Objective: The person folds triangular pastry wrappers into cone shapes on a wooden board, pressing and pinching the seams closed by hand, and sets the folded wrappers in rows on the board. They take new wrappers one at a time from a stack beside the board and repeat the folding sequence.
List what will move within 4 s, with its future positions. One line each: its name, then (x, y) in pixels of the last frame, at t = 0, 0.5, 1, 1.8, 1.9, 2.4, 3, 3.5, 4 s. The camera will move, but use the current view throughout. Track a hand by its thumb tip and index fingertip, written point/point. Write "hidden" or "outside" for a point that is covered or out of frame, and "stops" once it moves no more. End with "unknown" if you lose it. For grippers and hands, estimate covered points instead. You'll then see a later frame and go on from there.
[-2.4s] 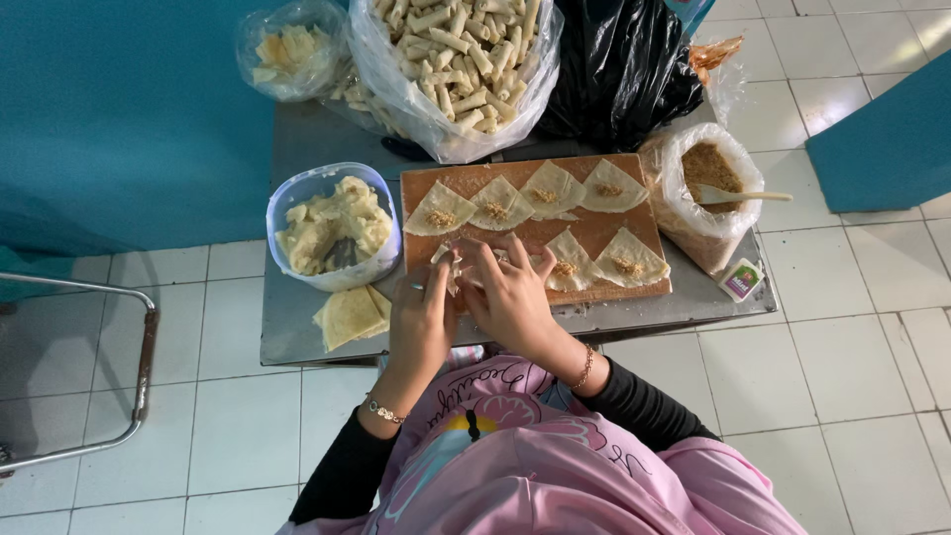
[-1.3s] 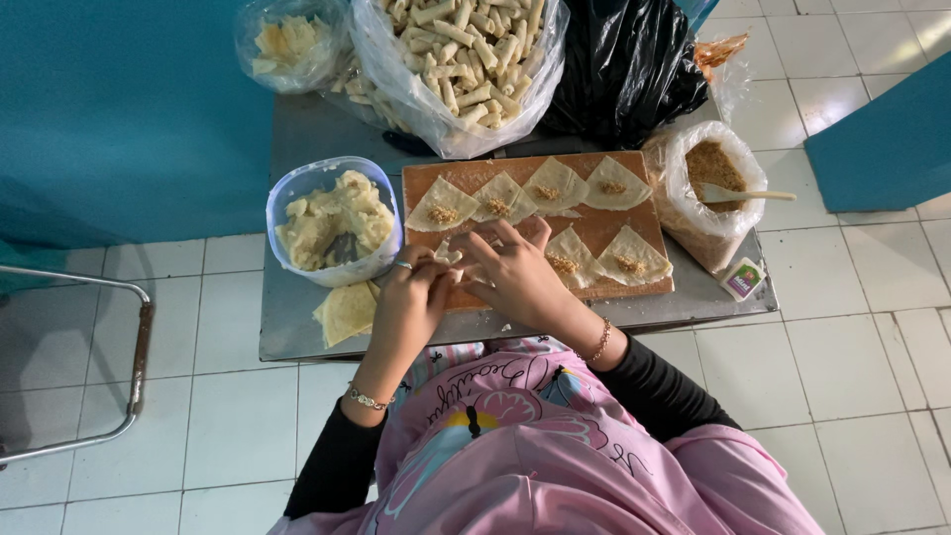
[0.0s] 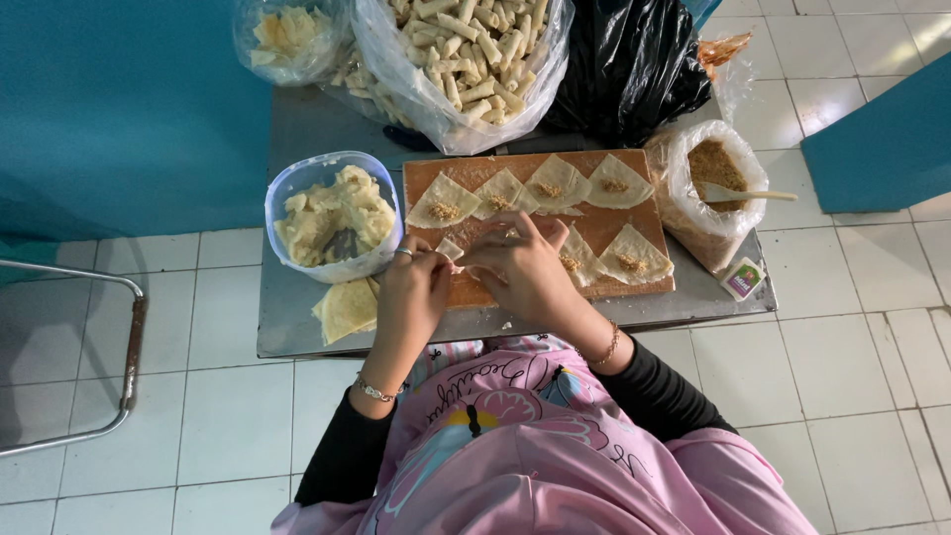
filled pastry wrapper: (450, 254) (450, 253) (448, 251) (445, 250) (445, 248) (446, 248) (439, 238) hidden hidden
left hand: (448, 266)/(445, 266) (445, 265)/(442, 262) (443, 266)/(442, 264) (442, 277)/(442, 257) (437, 276)/(440, 255) (439, 273)/(437, 245) (430, 280)/(430, 232) (404, 267)/(417, 227) (452, 269)/(455, 245)
right hand: (484, 278)/(464, 266) (478, 277)/(457, 268) (464, 279)/(451, 245) (457, 270)/(449, 233) (457, 268)/(452, 235) (471, 272)/(453, 239) (470, 269)/(447, 225) (457, 247)/(427, 219) (504, 83)/(517, 38)

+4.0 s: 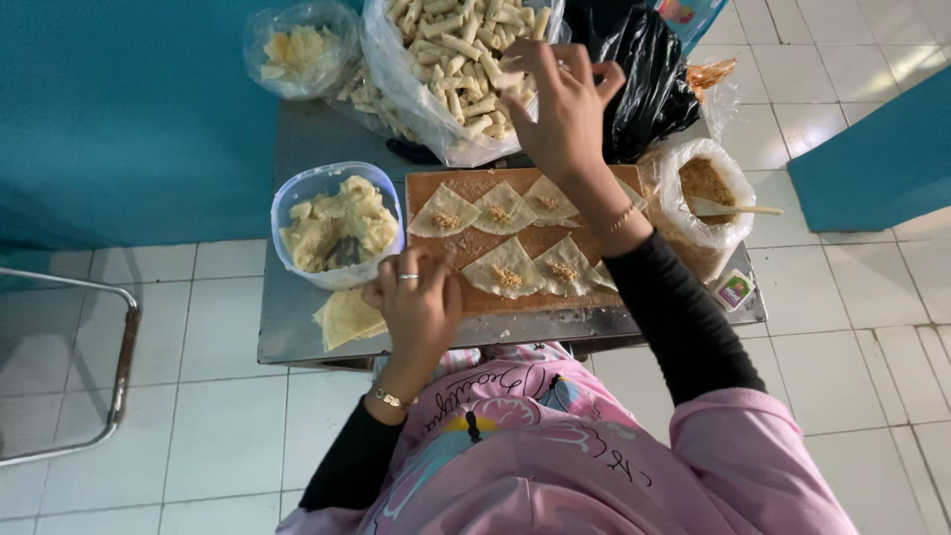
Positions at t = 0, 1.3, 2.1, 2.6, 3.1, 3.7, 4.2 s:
left hand: (449, 280)/(453, 257) (493, 277)/(492, 261) (496, 298)/(495, 277) (495, 291)/(489, 281) (499, 274)/(481, 262) (499, 282)/(488, 267) (478, 280)/(488, 267)
right hand: (503, 102)/(516, 59) (520, 286)/(526, 261) (512, 300)/(521, 245) (510, 286)/(512, 257) (507, 281)/(506, 267) (504, 286)/(507, 271) (502, 276)/(502, 263)

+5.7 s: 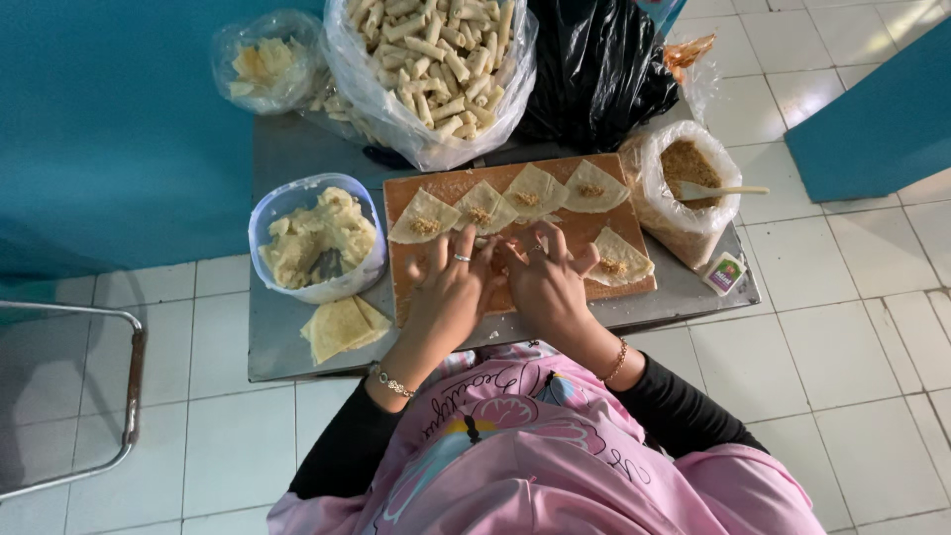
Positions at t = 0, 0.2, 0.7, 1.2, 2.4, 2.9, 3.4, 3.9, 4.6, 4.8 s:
filled pastry wrapper: (544, 252) (544, 252) (544, 252) (544, 252) (544, 252) (566, 259) (566, 252) (563, 257) (559, 250) (559, 246)
left hand: (500, 275)/(493, 235) (513, 286)/(498, 233) (473, 271)/(461, 234) (447, 269)/(445, 247) (517, 279)/(510, 270) (538, 265)/(543, 239) (534, 292)/(551, 250) (537, 293)/(537, 275) (544, 275)/(532, 272) (543, 270)/(529, 266)
right hand: (512, 274)/(502, 246) (519, 277)/(505, 243) (505, 251)/(499, 231) (511, 250)/(513, 248) (570, 282)/(577, 273) (561, 276)/(577, 244) (558, 276)/(567, 242) (561, 296)/(565, 238) (551, 274)/(559, 253) (552, 280)/(552, 263)

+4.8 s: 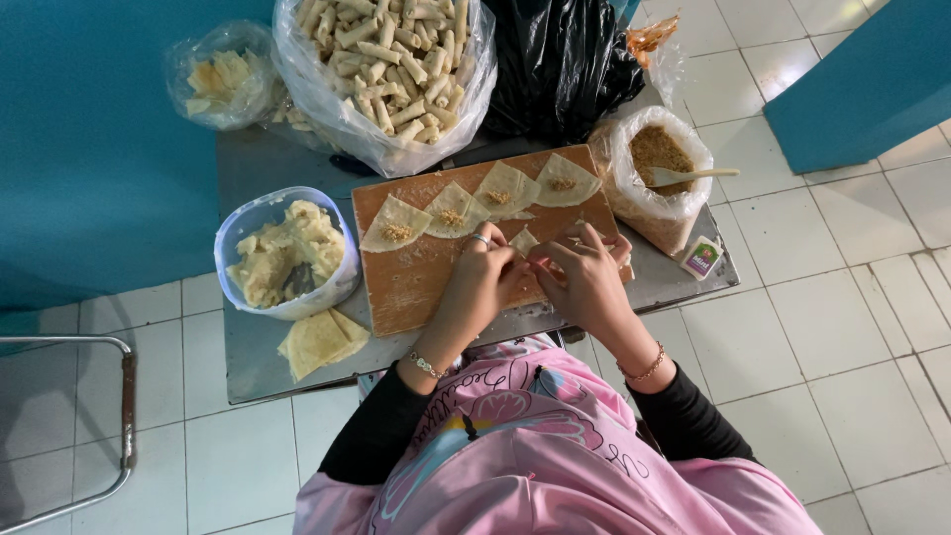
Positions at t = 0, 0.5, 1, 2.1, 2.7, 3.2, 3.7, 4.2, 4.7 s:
filled pastry wrapper: (525, 248) (523, 248) (525, 247) (528, 242) (526, 228) (527, 216) (499, 232) hidden hidden
left hand: (526, 265)/(513, 261) (517, 279)/(505, 271) (525, 266)/(515, 257) (501, 278)/(516, 238) (497, 254)/(517, 211) (485, 259)/(498, 216) (454, 272)/(455, 248) (517, 278)/(516, 263) (561, 267)/(548, 252)
right hand: (536, 273)/(535, 257) (535, 273)/(530, 260) (532, 271)/(532, 259) (544, 278)/(525, 254) (542, 272)/(525, 234) (545, 232)/(524, 213) (518, 228)/(492, 196) (535, 207)/(522, 162) (620, 266)/(630, 253)

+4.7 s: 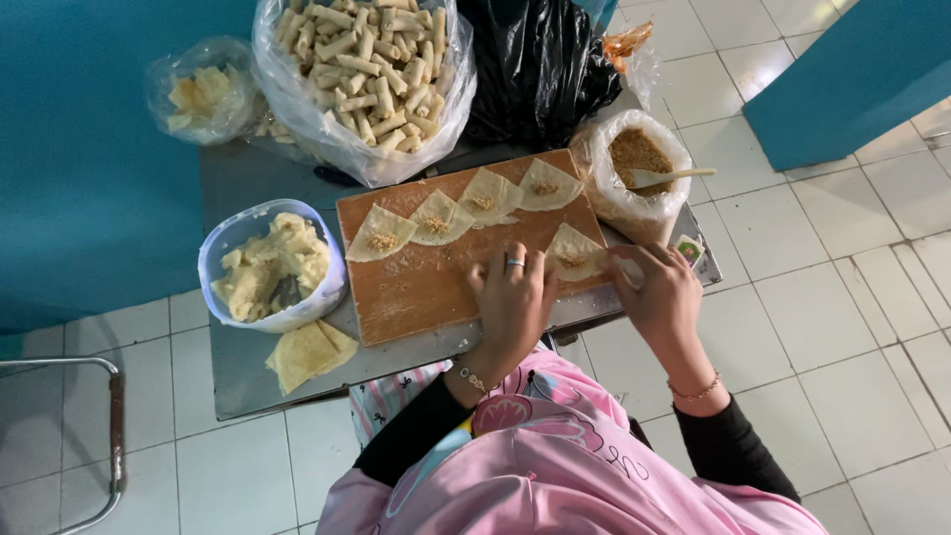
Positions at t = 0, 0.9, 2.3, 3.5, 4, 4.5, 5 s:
filled pastry wrapper: (575, 256) (571, 247) (571, 244) (568, 241) (566, 235) (567, 231) (555, 218)
left hand: (550, 270)/(537, 256) (572, 275)/(581, 238) (571, 259)/(559, 260) (553, 264)/(558, 256) (556, 253)/(559, 243) (544, 252)/(549, 220) (527, 235)/(536, 194)
right hand: (608, 267)/(617, 254) (590, 267)/(599, 227) (590, 263)/(585, 253) (585, 258)/(578, 244) (582, 256)/(576, 240) (585, 256)/(565, 224) (579, 245)/(558, 214)

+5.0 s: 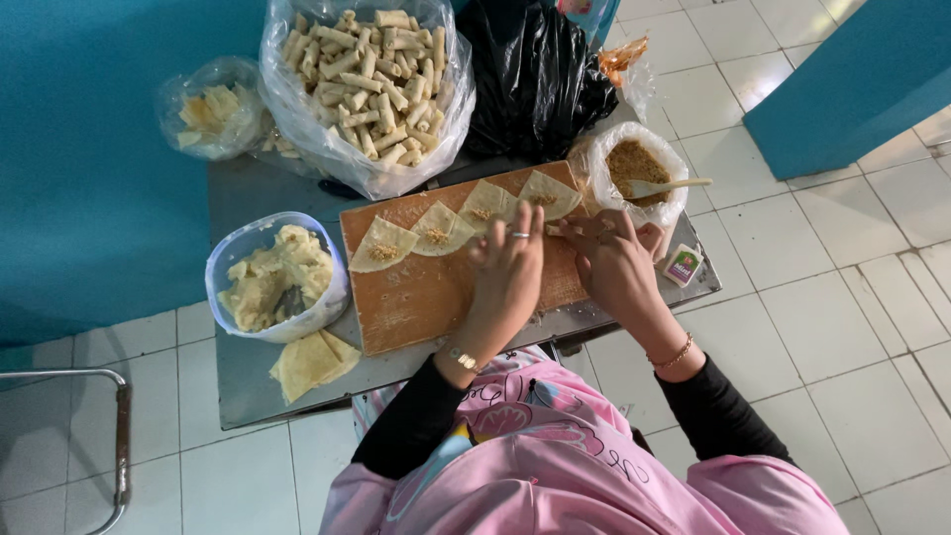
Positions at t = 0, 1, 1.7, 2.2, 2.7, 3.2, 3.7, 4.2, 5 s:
filled pastry wrapper: (382, 247) (382, 247) (382, 247) (382, 247) (413, 270) (470, 294) (470, 292) (468, 288) (465, 279)
left hand: (528, 246)/(537, 205) (425, 247)/(416, 230) (358, 292)/(355, 286) (366, 289)/(365, 282) (383, 296)/(379, 294) (453, 303)/(437, 295) (471, 296)/(464, 273) (485, 305)/(476, 293) (473, 291)/(461, 278)
right hand: (580, 255)/(559, 225) (450, 170)/(430, 132) (426, 233)/(433, 222) (425, 230)/(419, 210) (452, 257)/(448, 225) (518, 286)/(522, 250) (503, 288)/(512, 254) (499, 298)/(495, 255) (489, 294)/(482, 289)

